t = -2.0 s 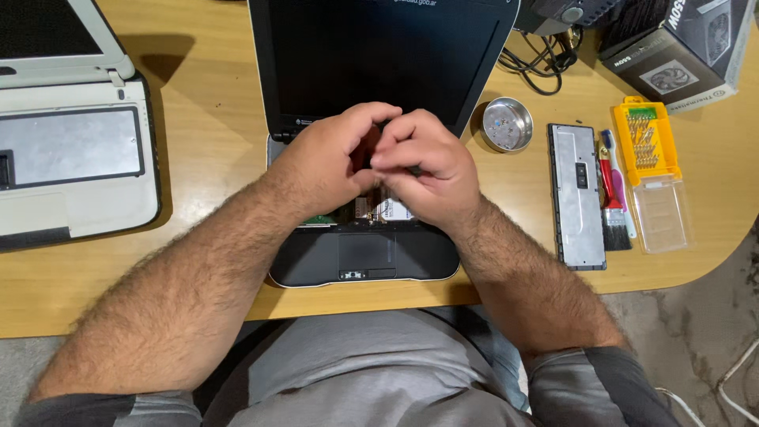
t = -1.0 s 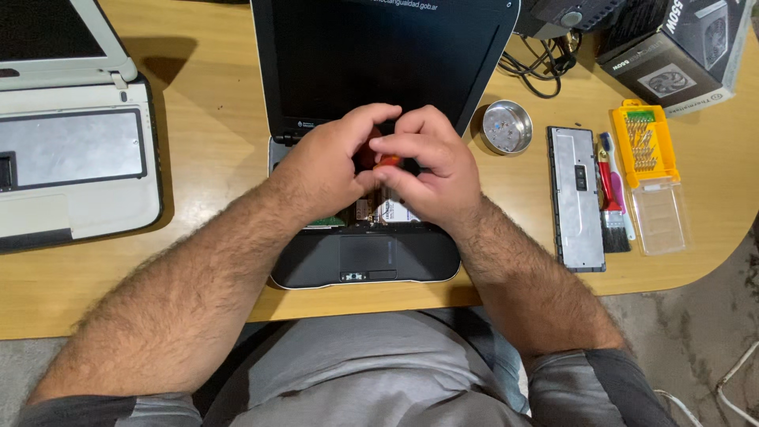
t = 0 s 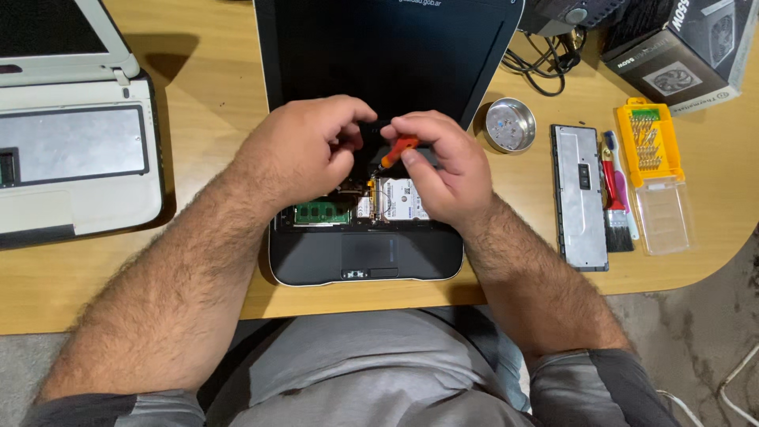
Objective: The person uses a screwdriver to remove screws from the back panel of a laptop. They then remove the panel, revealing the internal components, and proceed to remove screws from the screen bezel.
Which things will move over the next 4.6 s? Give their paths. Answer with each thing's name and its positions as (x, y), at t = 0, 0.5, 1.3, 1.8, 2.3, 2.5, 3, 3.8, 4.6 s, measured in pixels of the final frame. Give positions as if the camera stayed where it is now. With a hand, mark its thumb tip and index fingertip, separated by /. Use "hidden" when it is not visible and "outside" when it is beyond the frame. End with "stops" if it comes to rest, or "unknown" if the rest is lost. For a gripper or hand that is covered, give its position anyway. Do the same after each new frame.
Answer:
red and orange screwdriver: (397, 151) (392, 156) (389, 162) (392, 159) (390, 162) (390, 161) (388, 163) (406, 163) (502, 131)
left hand: (347, 149)/(372, 117) (347, 157)/(354, 144) (345, 157)/(350, 147) (352, 166)/(359, 154) (347, 166)/(353, 149) (348, 168)/(356, 147) (349, 168)/(357, 146) (375, 179)/(375, 172) (392, 160)/(400, 168)
right hand: (406, 148)/(392, 123) (396, 152)/(384, 132) (396, 159)/(377, 144) (402, 157)/(384, 140) (395, 160)/(377, 145) (397, 158)/(379, 144) (395, 161)/(377, 147) (425, 164)/(412, 150) (392, 160)/(391, 158)

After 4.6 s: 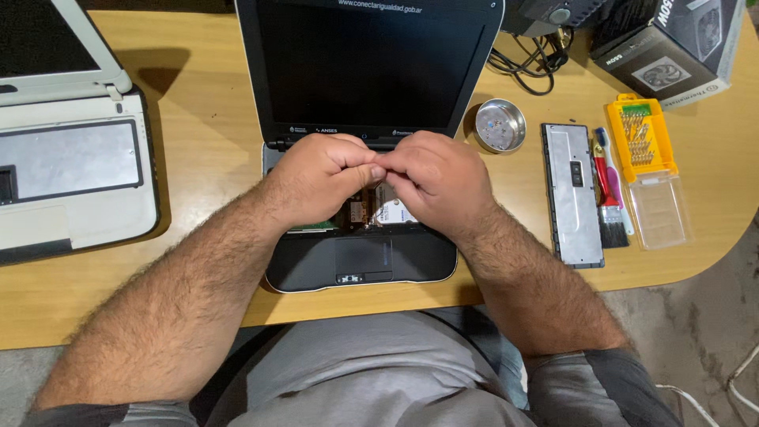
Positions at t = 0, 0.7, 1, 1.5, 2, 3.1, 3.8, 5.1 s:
red and orange screwdriver: (488, 133) (548, 111) (571, 95) (379, 211) (372, 216) (370, 214) (372, 218) (368, 211)
left hand: (381, 165)/(390, 172) (363, 149)/(366, 139) (335, 167)/(338, 158) (326, 188)/(338, 177) (328, 194)/(337, 179) (329, 193)/(338, 183) stops
right hand: (381, 165)/(380, 163) (521, 114)/(523, 111) (552, 104)/(545, 84) (387, 213)/(383, 203) (380, 219)/(373, 212) (380, 215)/(374, 209) (379, 233)/(378, 217) (392, 196)/(377, 206)

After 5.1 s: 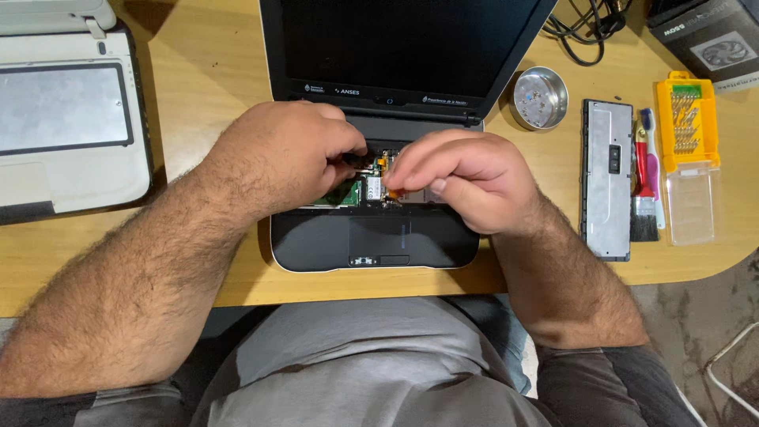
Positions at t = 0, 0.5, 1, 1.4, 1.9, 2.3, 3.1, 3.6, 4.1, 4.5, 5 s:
red and orange screwdriver: (396, 192) (397, 189) (395, 192) (397, 189) (411, 182) hidden hidden hidden hidden hidden hidden
left hand: (348, 168)/(360, 156) (349, 172)/(363, 159) (360, 191)/(369, 183) (363, 196)/(371, 184) (366, 196)/(369, 189) (363, 194)/(358, 187) (362, 191)/(363, 182) (361, 189)/(363, 183) (362, 187)/(362, 183) (362, 189)/(361, 183) (365, 192)/(363, 176)
right hand: (425, 177)/(407, 187) (428, 177)/(399, 182) (407, 210)/(401, 192) (403, 197)/(396, 179) (426, 179)/(419, 172) (395, 206)/(395, 195) (390, 194)/(399, 192) (384, 190)/(398, 185) (384, 192)/(396, 185) (389, 182)/(404, 180) (406, 182)/(410, 171)

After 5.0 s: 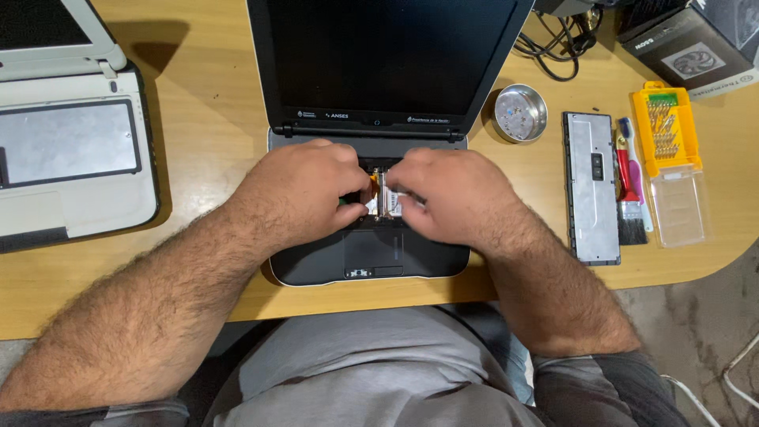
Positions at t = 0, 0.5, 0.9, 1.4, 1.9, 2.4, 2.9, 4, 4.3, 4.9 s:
red and orange screwdriver: hidden hidden hidden (426, 181) (644, 150) (616, 137) (606, 135) (375, 160) (381, 160) (436, 140)
small white-labelled wireless card: (372, 204) (371, 203) (372, 203) (399, 183) (619, 128) (594, 124) (584, 123) stops
left hand: (359, 208)/(356, 193) (358, 210)/(353, 193) (362, 215)/(352, 192) (364, 216)/(362, 180) (364, 215)/(364, 178) (363, 213)/(363, 177) (363, 213)/(363, 178) (284, 159)/(290, 148) (274, 146)/(271, 144) (271, 142)/(266, 132)
right hand: (397, 197)/(400, 186) (379, 214)/(380, 192) (374, 213)/(380, 189) (404, 200)/(408, 173) (609, 141)/(621, 143) (588, 130)/(598, 141) (573, 128)/(588, 137) (369, 163)/(353, 141) (379, 161)/(365, 146) (447, 137)/(456, 117)

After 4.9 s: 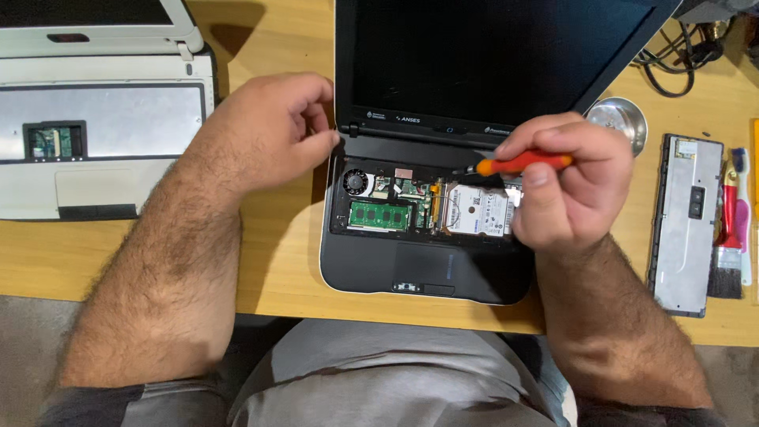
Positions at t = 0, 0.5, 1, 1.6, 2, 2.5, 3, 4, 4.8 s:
red and orange screwdriver: (519, 165) (669, 208) outside (458, 232) (450, 236) (443, 240) (443, 240) hidden hidden
left hand: (331, 139)/(328, 128) (340, 140)/(332, 123) (344, 141)/(337, 116) (349, 144)/(352, 116) (352, 145)/(347, 115) (348, 146)/(328, 134) (409, 221)/(411, 208) (445, 249)/(426, 227) (443, 258)/(434, 239)
right hand: (534, 164)/(550, 142) (690, 229)/(751, 198) outside (467, 262)/(478, 237) (456, 265)/(467, 236) (435, 268)/(451, 238) (424, 257)/(436, 250) (449, 259)/(428, 236) (439, 280)/(434, 258)

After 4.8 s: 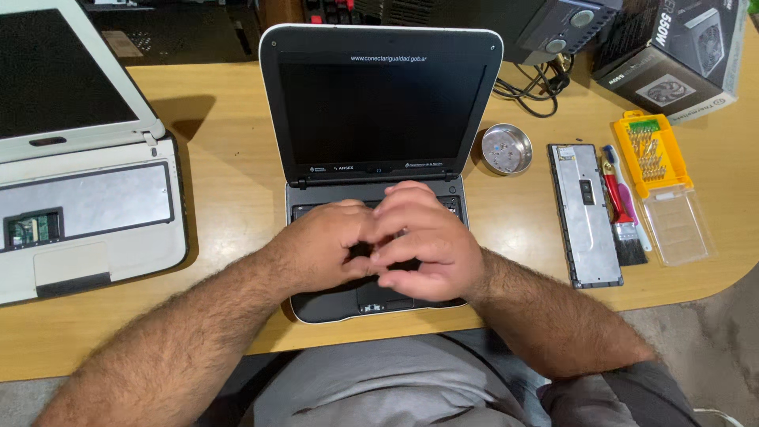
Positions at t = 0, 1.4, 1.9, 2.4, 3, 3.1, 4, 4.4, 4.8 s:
red and orange screwdriver: hidden hidden hidden hidden (374, 253) (373, 255) (394, 238) (456, 203) (508, 174)
left hand: (387, 270)/(376, 255) (384, 269)/(374, 252) (386, 268)/(372, 256) (354, 213)/(350, 213) (352, 212)/(352, 210) (352, 214)/(352, 214) (374, 251)/(368, 248) (382, 242)/(381, 246) (381, 243)/(380, 249)
right hand: (377, 282)/(370, 264) (376, 280)/(371, 260) (390, 268)/(365, 255) (386, 268)/(371, 261) (385, 253)/(363, 250) (391, 250)/(361, 250) (409, 239)/(405, 231) (380, 261)/(378, 244) (384, 247)/(382, 240)

